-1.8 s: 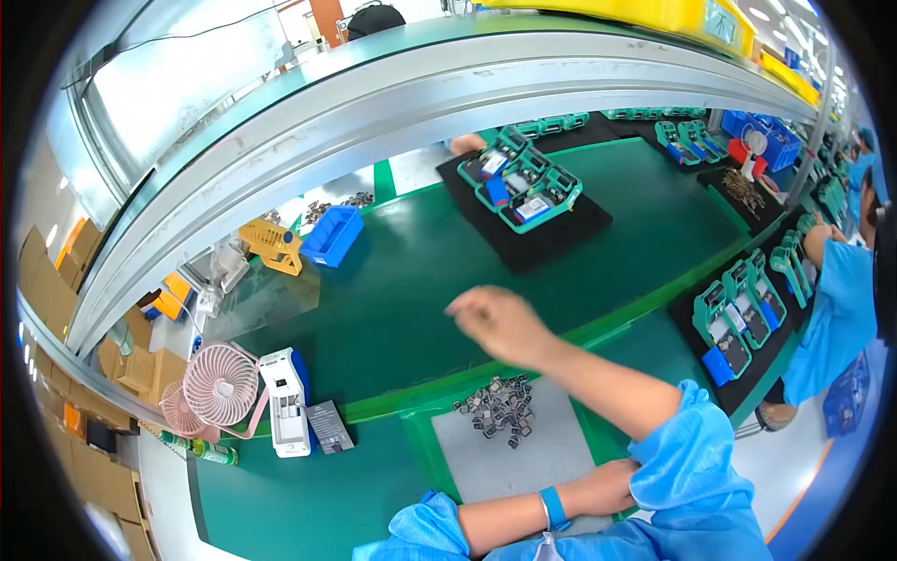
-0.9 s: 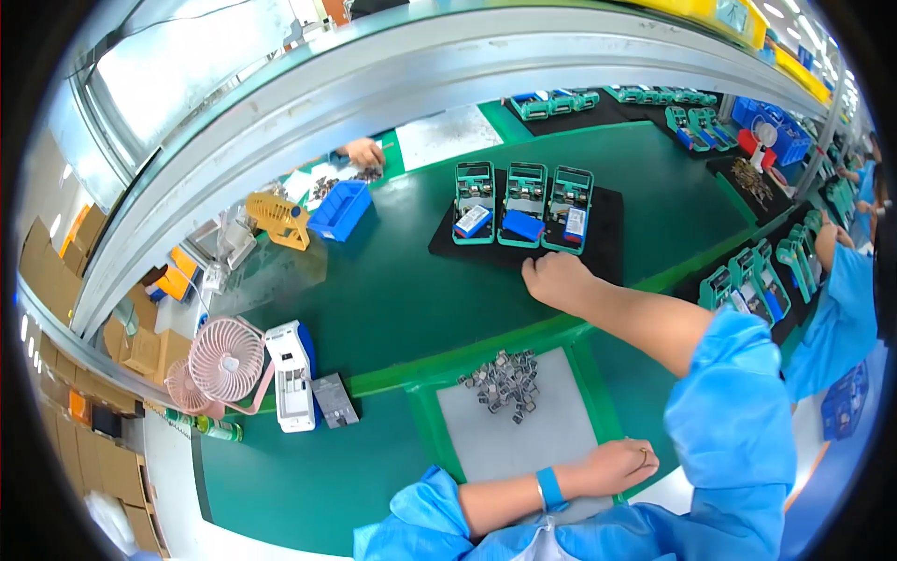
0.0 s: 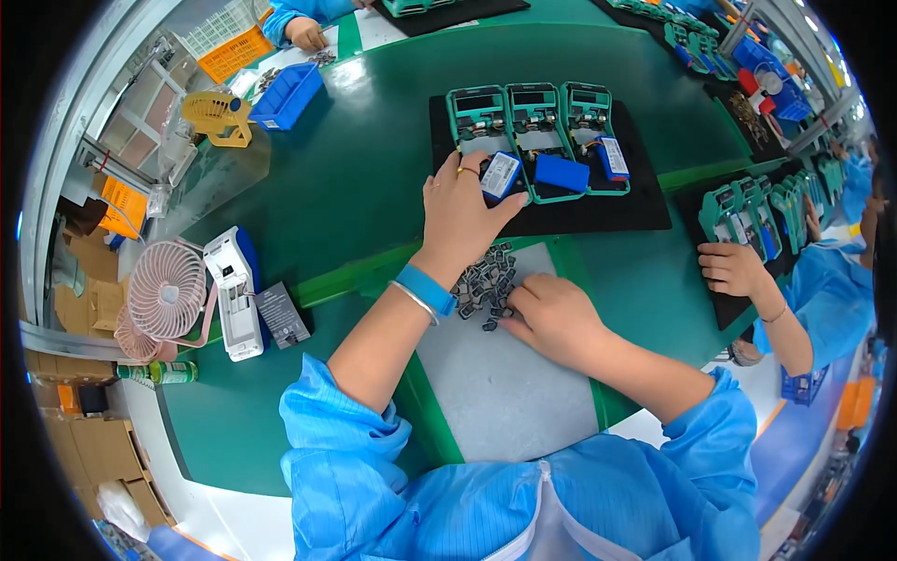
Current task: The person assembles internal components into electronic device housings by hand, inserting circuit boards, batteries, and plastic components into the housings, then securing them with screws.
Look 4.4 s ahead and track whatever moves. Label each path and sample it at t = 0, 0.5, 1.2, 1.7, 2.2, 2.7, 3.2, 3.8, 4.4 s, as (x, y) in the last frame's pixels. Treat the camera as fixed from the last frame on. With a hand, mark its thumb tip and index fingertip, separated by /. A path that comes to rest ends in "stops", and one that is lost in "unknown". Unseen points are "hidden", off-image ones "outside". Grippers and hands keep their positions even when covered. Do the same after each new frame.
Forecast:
black foam tray: (547, 165) (545, 167) (523, 192) (516, 184) stops
teal device housing: (485, 143) (494, 145) (462, 176) (449, 175) (452, 170) (451, 174) (439, 170) stops
teal device housing: (544, 142) (549, 140) (519, 159) (506, 140) (506, 140) (506, 140) (506, 140) (506, 140) (503, 153)
teal device housing: (594, 137) (598, 137) (567, 143) (563, 122) stops
blue battery pack: (499, 175) (499, 174) (480, 209) (423, 213) (415, 211) (408, 209) (407, 213) stops
blue battery pack: (561, 173) (563, 172) (545, 191) (541, 185) (541, 185) (541, 185) (541, 185) (551, 192) (546, 181)
blue battery pack: (612, 158) (613, 158) (589, 159) stops
left hand: (514, 198)/(478, 153) (448, 138)/(420, 136) (426, 177)/(402, 148) (436, 206)/(421, 167) (495, 248)/(480, 206) (495, 256)/(479, 209) (458, 243)/(454, 199) (552, 217)/(549, 174) (547, 200)/(546, 161)
right hand: (509, 324)/(517, 308) (505, 323)/(512, 313) (549, 325)/(544, 319) (523, 243)/(515, 232) (485, 172)/(483, 168) (476, 161)/(467, 152) (499, 335)/(496, 327) (517, 313)/(517, 302) (564, 311)/(561, 305)

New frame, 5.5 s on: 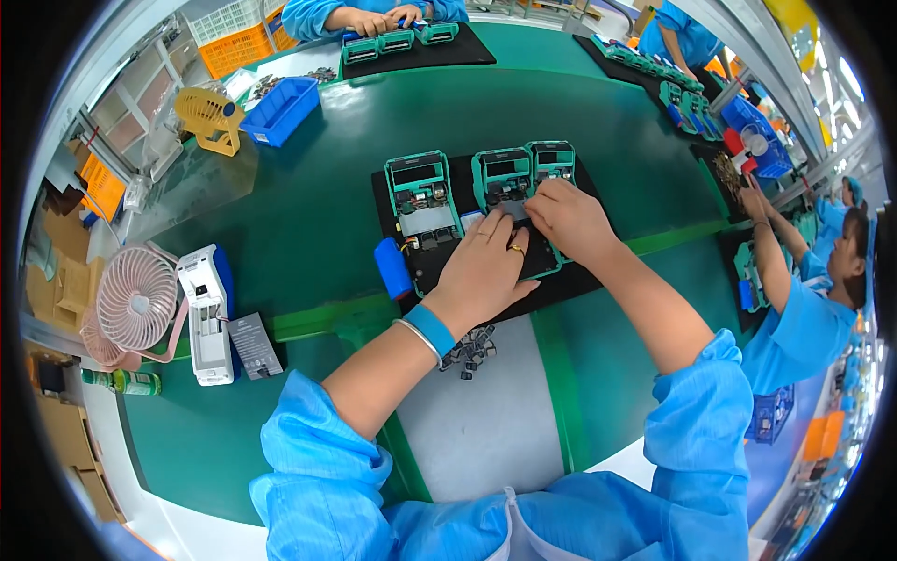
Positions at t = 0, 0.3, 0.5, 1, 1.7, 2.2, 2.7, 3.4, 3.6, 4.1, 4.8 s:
teal device housing: (556, 171) (556, 171) (556, 171) (556, 171) (556, 171) (556, 171) (593, 202) (585, 200) (587, 200) (584, 200) (562, 197)
left hand: (530, 283)/(521, 230) (532, 279)/(523, 226) (533, 281)/(525, 227) (531, 274)/(524, 223) (523, 273)/(517, 223) (582, 253)/(584, 209) (573, 239)/(566, 211) (579, 263)/(576, 220) (580, 264)/(576, 221) (579, 262)/(576, 218) (527, 271)/(536, 210)
right hand: (534, 215)/(537, 212) (534, 215)/(533, 210) (534, 213)/(532, 206) (534, 208)/(540, 202) (511, 348)/(514, 339) (507, 358)/(508, 351) (622, 229)/(622, 223) (596, 211)/(597, 206) (598, 210)/(598, 205) (598, 202)/(595, 193) (584, 195)/(585, 183)

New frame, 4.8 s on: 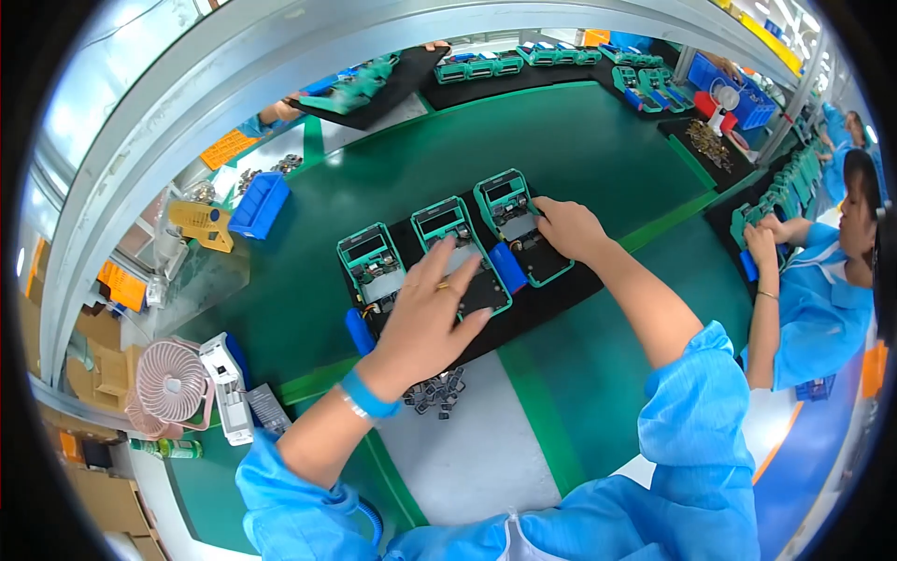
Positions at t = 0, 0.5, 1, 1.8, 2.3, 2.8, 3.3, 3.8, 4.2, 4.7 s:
black foam tray: (474, 273) (451, 281) (473, 304) (493, 237) stops
black foam tray: hidden (413, 122) (413, 122) (413, 122) (301, 141) (297, 165) (291, 242) (302, 240) stops
teal device housing: (378, 280) (377, 287) (399, 292) (435, 249) stops
teal device housing: (460, 257) (452, 260) (483, 275) (487, 207) (497, 225) stops
teal device housing: (521, 226) (514, 226) (543, 247) (570, 195) stops
teal device housing: hidden (381, 111) (381, 111) (381, 111) (273, 148) (265, 171) (255, 253) (264, 244) (251, 255) (259, 253)
teal device housing: hidden (425, 113) (425, 113) (425, 113) (311, 118) (300, 141) (274, 220) (251, 223) stops
teal device housing: hidden (465, 115) (465, 115) (465, 115) (338, 96) (332, 116) (317, 185) (307, 188) stops
blue battery pack: (360, 332) (356, 331) (372, 331) (409, 292) stops
blue battery pack: (421, 290) (422, 292) (435, 305) hidden hidden hidden (425, 257) (425, 257) (425, 257) hidden
blue battery pack: (507, 266) (501, 267) (523, 289) (565, 230) (565, 230) (565, 230) (565, 230) (565, 230) (565, 230) hidden
blue battery pack: hidden hidden (286, 192) (286, 192) (264, 155) (253, 180) (241, 270) (259, 268) (218, 280) hidden
blue battery pack: hidden hidden (304, 174) (304, 174) (282, 145) (271, 168) (255, 256) (248, 261) stops
blue battery pack: hidden (420, 131) (420, 131) (420, 131) (355, 107) (347, 128) (332, 205) (301, 216) stops
left hand: (475, 316)/(469, 257) (361, 348)/(342, 325) (370, 362)/(373, 336) (319, 266)/(337, 242) (247, 196)/(248, 195) (231, 207)/(245, 214) (227, 309)/(241, 299) (293, 278)/(281, 242) (248, 271)/(234, 254) (275, 286)/(264, 260)
right hand: (538, 218)/(540, 205) (574, 262)/(574, 245) (609, 298)/(612, 280) (423, 216)/(418, 190) (345, 141)/(359, 120) (321, 168)/(350, 144) (337, 273)/(337, 245) (299, 329)/(294, 320) (299, 334)/(295, 326) (301, 327)/(304, 322)

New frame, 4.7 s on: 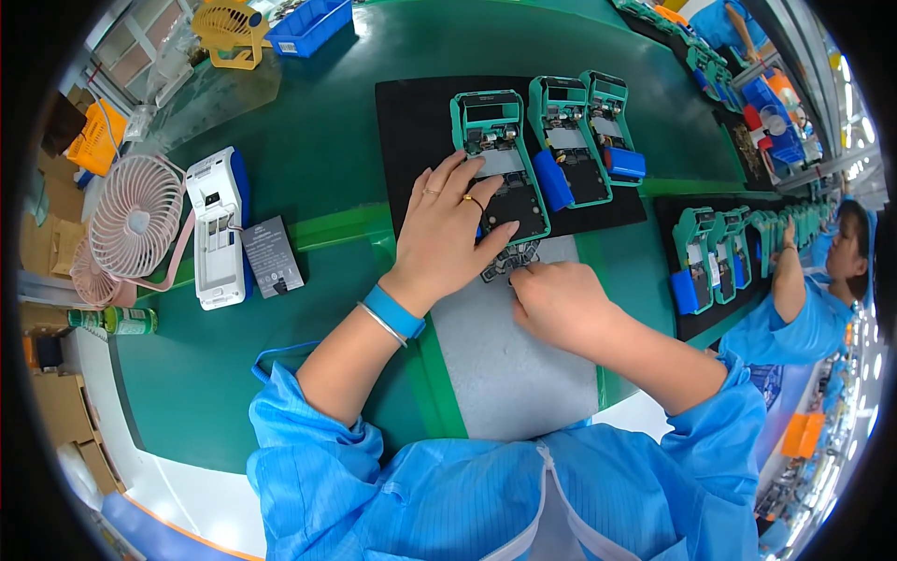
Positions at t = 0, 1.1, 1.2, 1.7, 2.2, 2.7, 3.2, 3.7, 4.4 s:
teal device housing: (499, 165) (496, 167) (498, 166) (493, 167) (489, 169) (483, 165) (485, 167) (431, 146) (425, 142)
left hand: (507, 230)/(493, 180) (511, 252)/(503, 197) (511, 253)/(502, 198) (509, 254)/(500, 199) (509, 254)/(499, 200) (507, 255)/(494, 199) (501, 254)/(493, 197) (439, 226)/(433, 169) (557, 211)/(559, 161)
right hand: (525, 300)/(530, 295) (524, 168)/(521, 163) (524, 165)/(520, 159) (520, 167)/(518, 159) (517, 188)/(510, 165) (505, 188)/(500, 161) (506, 155)/(503, 146) (522, 293)/(521, 281) (539, 305)/(546, 301)

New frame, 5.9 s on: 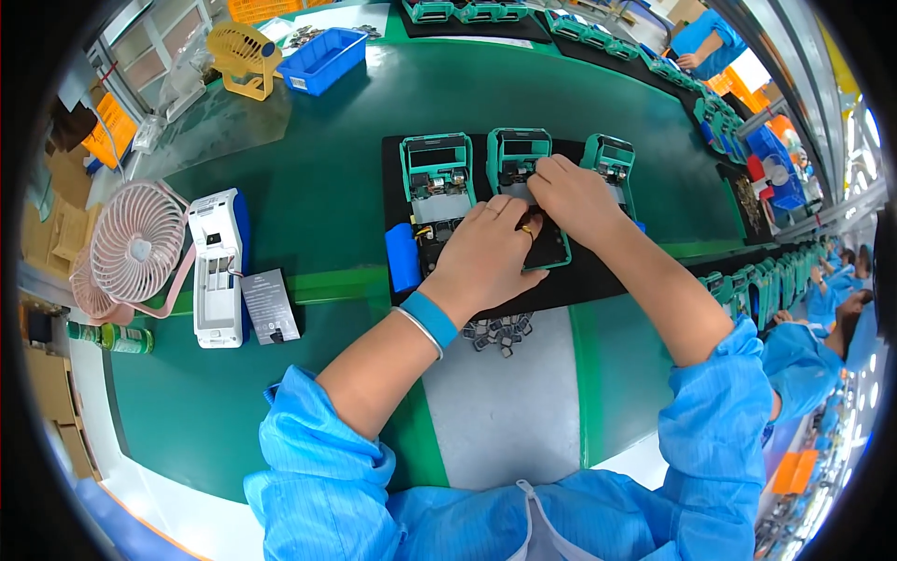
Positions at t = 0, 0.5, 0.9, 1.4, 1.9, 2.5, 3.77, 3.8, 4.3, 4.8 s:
teal device housing: (611, 180) (611, 180) (611, 180) (611, 180) (611, 180) (611, 180) (594, 200) (595, 201) (593, 200) (596, 209)
blue battery pack: (626, 234) (626, 234) (626, 234) (626, 234) (626, 234) (636, 200) (614, 200) stops
left hand: (535, 271)/(535, 222) (530, 268)/(531, 223) (531, 265)/(532, 216) (529, 266)/(530, 216) (588, 258)/(584, 219) (623, 209)/(614, 181) (587, 268)/(589, 222) (587, 268)/(590, 222) (585, 265)/(594, 221) (511, 281)/(509, 232)
right hand: (544, 199)/(543, 191) (536, 235)/(546, 231) (508, 358)/(509, 349) (526, 355)/(530, 351) (541, 367)/(541, 357) (554, 360)/(552, 355) (604, 209)/(606, 204) (604, 209)/(606, 204) (605, 197)/(601, 186) (633, 252)/(635, 249)

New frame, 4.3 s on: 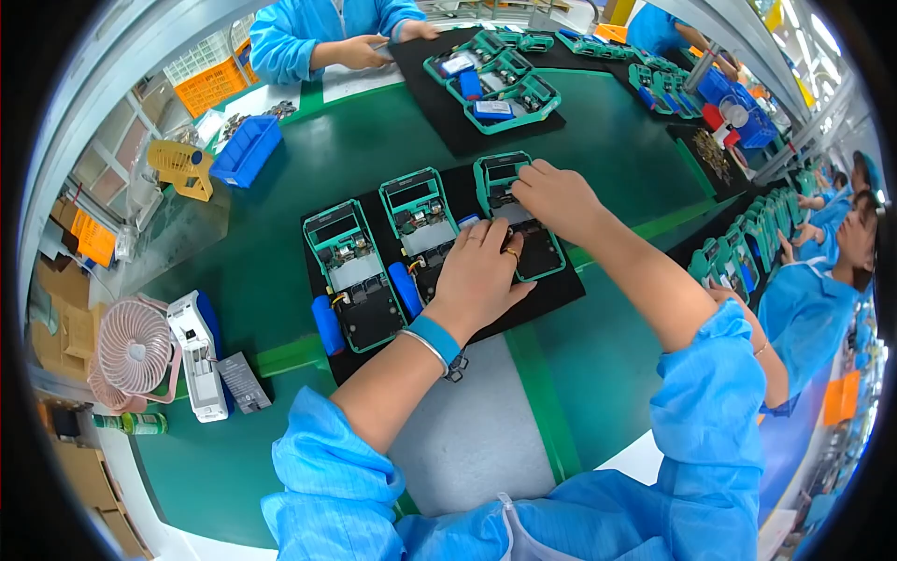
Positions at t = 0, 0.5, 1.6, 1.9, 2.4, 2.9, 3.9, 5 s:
black foam tray: (444, 264) (444, 264) (592, 314) (643, 308) (667, 297) (667, 297) (679, 302) (680, 300)
teal device housing: (355, 273) (355, 273) (576, 324) (640, 321) (663, 307) (663, 307) (662, 316) (671, 314)
teal device housing: (425, 236) (425, 236) (621, 303) (673, 295) (688, 289) (688, 289) (694, 300) (699, 294)
teal device housing: (517, 215) (524, 223) (664, 285) (698, 276) (712, 272) (712, 272) (717, 275) (722, 276)
blue battery pack: (328, 325) (328, 325) (567, 373) (638, 369) hidden hidden (660, 352) hidden
blue battery pack: (405, 289) (405, 289) (607, 343) (668, 331) (688, 325) (688, 325) (697, 336) (699, 326)
blue battery pack: (468, 223) (468, 223) (650, 306) (690, 295) (701, 287) (701, 287) (707, 291) (712, 290)
left hand: (523, 283)/(519, 237) (423, 327)/(412, 282) (559, 412)/(523, 360) (601, 404)/(591, 355) (442, 310)/(447, 278) (334, 240)/(317, 215) (325, 247)/(316, 220) (346, 252)/(330, 211)
right hand: (533, 206)/(525, 197) (575, 254)/(578, 250) (691, 325)/(688, 319) (646, 362)/(658, 346) (630, 342)/(632, 322) (587, 281)/(591, 254) (630, 363)/(646, 327) (612, 338)/(641, 294)

